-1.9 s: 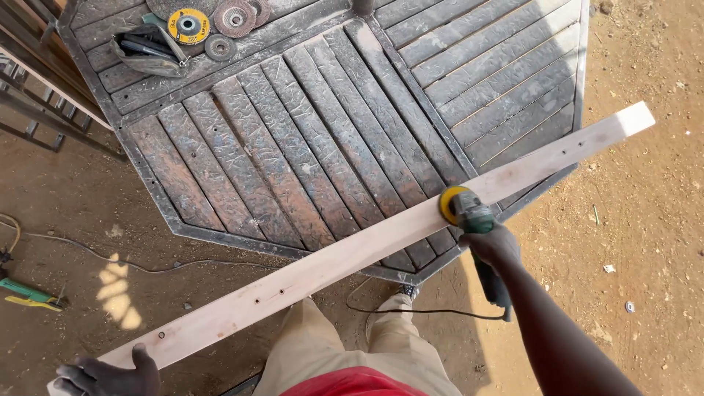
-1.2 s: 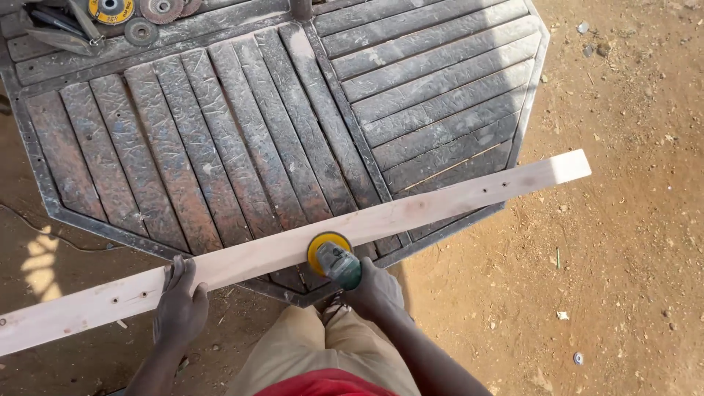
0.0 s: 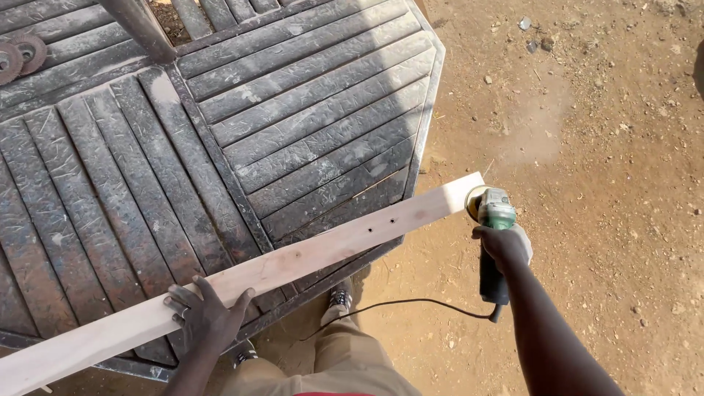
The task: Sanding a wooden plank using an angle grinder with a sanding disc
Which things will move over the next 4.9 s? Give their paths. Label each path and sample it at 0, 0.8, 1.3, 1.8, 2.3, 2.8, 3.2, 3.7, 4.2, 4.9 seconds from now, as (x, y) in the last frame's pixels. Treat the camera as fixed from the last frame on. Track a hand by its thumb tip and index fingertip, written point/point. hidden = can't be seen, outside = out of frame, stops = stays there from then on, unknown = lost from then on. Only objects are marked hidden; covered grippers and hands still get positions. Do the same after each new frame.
long pale wooden plank: (248, 280) (253, 279) (260, 276) (258, 278) (220, 289) (189, 305) (197, 302) (218, 293) (216, 301) (200, 309)
green angle grinder with yellow disc: (496, 233) (514, 222) (405, 247) (447, 246) (502, 240) (347, 286) (471, 231) (407, 269) (460, 254) (353, 263)
left hand: (251, 292)/(193, 278) (263, 290)/(196, 272) (260, 290)/(193, 272) (259, 291)/(193, 275) (264, 290)/(198, 271) (239, 284)/(182, 281) (140, 301)/(150, 328) (153, 298)/(165, 309) (163, 322)/(177, 370) (235, 288)/(207, 273)
right hand: (474, 236)/(486, 246) (491, 226)/(506, 226) (404, 268)/(412, 249) (437, 266)/(447, 248) (480, 245)/(491, 246) (355, 311)/(355, 285) (453, 247)/(470, 247) (394, 296)/(403, 283) (442, 278)/(455, 273) (354, 294)/(359, 263)

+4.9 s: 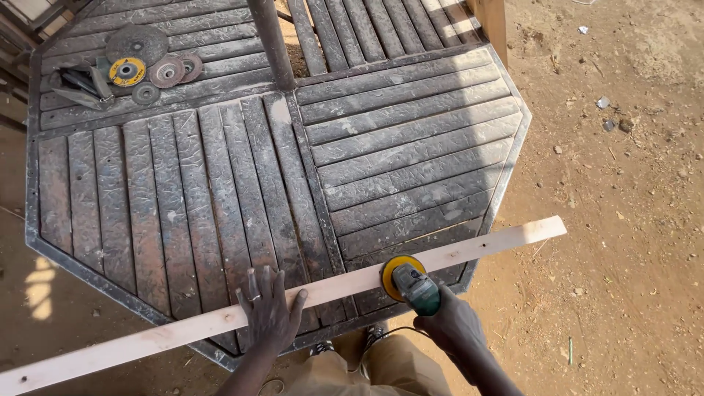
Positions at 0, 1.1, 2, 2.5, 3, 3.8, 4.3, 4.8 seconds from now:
long pale wooden plank: (269, 305) (307, 297) (296, 299) (295, 303) (288, 303) (256, 311) (242, 313) (232, 316)
green angle grinder with yellow disc: (422, 295) (576, 258) (597, 248) (511, 253) (504, 255) (390, 307) (417, 300) (276, 325)
left hand: (303, 293)/(281, 273) (359, 301)/(353, 272) (359, 301)/(359, 270) (363, 302)/(359, 276) (355, 300)/(349, 259) (200, 346)/(175, 311) (199, 344)/(174, 308) (200, 342)/(172, 303)
right hand: (421, 325)/(428, 296) (556, 268)/(566, 266) (580, 262)/(593, 257) (517, 281)/(517, 259) (508, 284)/(503, 265) (389, 338)/(392, 307) (410, 330)/(422, 328) (272, 357)/(291, 319)

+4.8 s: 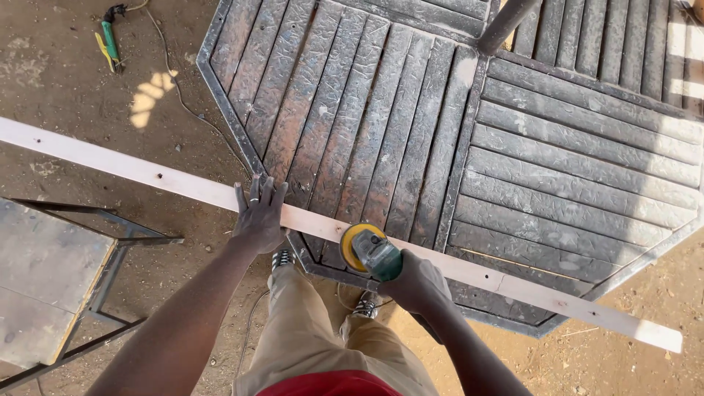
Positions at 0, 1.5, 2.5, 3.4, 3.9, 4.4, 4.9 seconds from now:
long pale wooden plank: (324, 228) (293, 235) (391, 235) (403, 237) (364, 215) (322, 198) (304, 191)
green angle grinder with yellow disc: (385, 264) (325, 247) (332, 241) (287, 215) (397, 276) (173, 161) (203, 174)
left hand: (289, 232)/(286, 186) (79, 150)/(37, 172) (194, 149)/(161, 170) (143, 131)/(148, 146) (121, 108)/(150, 143) (85, 105)/(146, 130) (77, 107)/(146, 132)
right hand: (374, 289)/(395, 266) (307, 269)/(331, 257) (325, 263)/(348, 249) (276, 233)/(307, 222) (365, 290)/(391, 287) (166, 182)/(192, 167) (193, 196)/(218, 179)

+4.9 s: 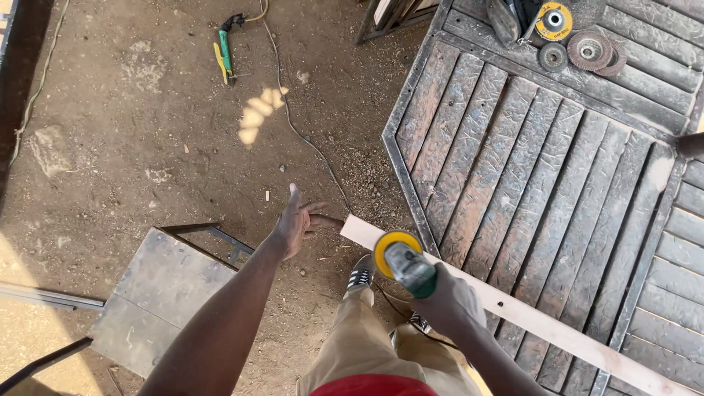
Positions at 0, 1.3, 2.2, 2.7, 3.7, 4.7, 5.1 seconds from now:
long pale wooden plank: (533, 320) (577, 337) (612, 353) (564, 310) (532, 288) (577, 311) (596, 332)
green angle grinder with yellow disc: (417, 276) outside outside (508, 307) (423, 215) (453, 264) (549, 370)
left hand: (293, 187)/(332, 202) (435, 286)/(450, 263) (425, 206)/(406, 178) (363, 141)/(374, 165) (345, 125)/(362, 155) (346, 119)/(366, 148) (386, 162)/(381, 161)
right hand: (414, 303)/(429, 281) outside outside (489, 315)/(509, 315) (406, 234)/(432, 225) (437, 282)/(460, 277) (522, 365)/(537, 373)

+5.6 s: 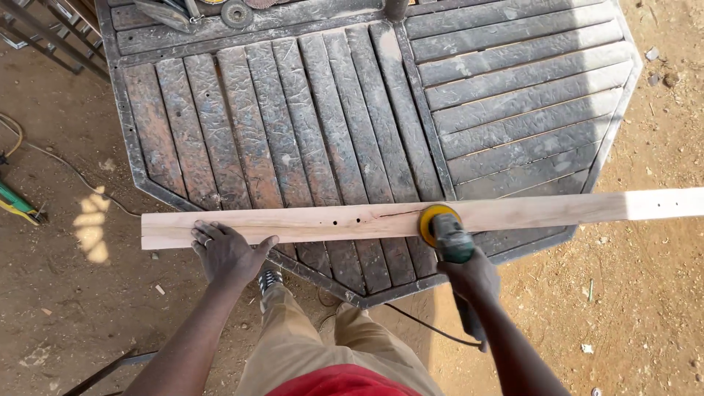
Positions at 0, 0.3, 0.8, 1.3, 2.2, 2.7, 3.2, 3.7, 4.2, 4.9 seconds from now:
long pale wooden plank: (435, 218) (436, 218) (429, 218) (419, 219) (448, 218) (459, 219) (456, 219) (466, 214) (420, 227) (333, 243)
green angle grinder with yellow disc: (458, 259) (486, 248) (476, 233) (425, 241) (530, 239) (652, 246) (601, 247) (662, 272) (660, 279) (555, 237)
left hand: (272, 237)/(217, 223) (280, 235)/(219, 225) (277, 240)/(219, 225) (267, 243)/(221, 220) (394, 246)/(389, 204) (395, 244)/(392, 202) (393, 244)/(385, 202) (457, 238)/(468, 190) (414, 250)/(417, 215) (303, 268)/(303, 229)
right hand: (438, 268)/(458, 256) (465, 257)/(486, 253) (456, 243)/(474, 237) (427, 259)/(444, 249) (531, 257)/(541, 244) (629, 251)/(644, 249) (590, 260)/(599, 253) (639, 251)/(640, 265) (632, 269)/(637, 280) (538, 253)/(552, 247)

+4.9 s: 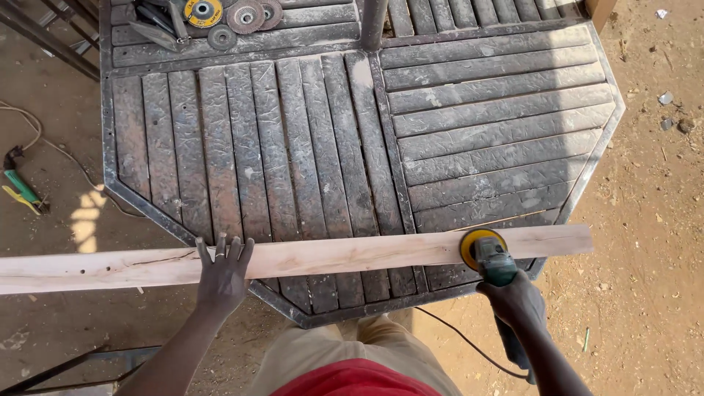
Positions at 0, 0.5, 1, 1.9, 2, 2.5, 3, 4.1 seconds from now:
long pale wooden plank: (280, 259) (285, 262) (337, 257) (341, 257) (338, 255) (347, 256) (350, 255) (344, 251)
green angle grinder with yellow disc: (498, 275) (365, 263) (608, 277) (601, 291) (564, 284) (544, 274) (546, 274) (606, 349)
left hand: (247, 281)/(250, 241) (246, 285)/(244, 243) (351, 281)/(344, 237) (342, 277)/(340, 236) (344, 279)/(341, 238) (341, 278)/(341, 237) (338, 277)/(337, 236) (341, 273)/(341, 230)
right hand: (478, 289)/(497, 285) (362, 288)/(381, 273) (580, 271)/(600, 278) (575, 290)/(592, 292) (544, 296)/(561, 291) (529, 290)/(547, 282) (539, 292)/(556, 282) (581, 351)/(588, 360)

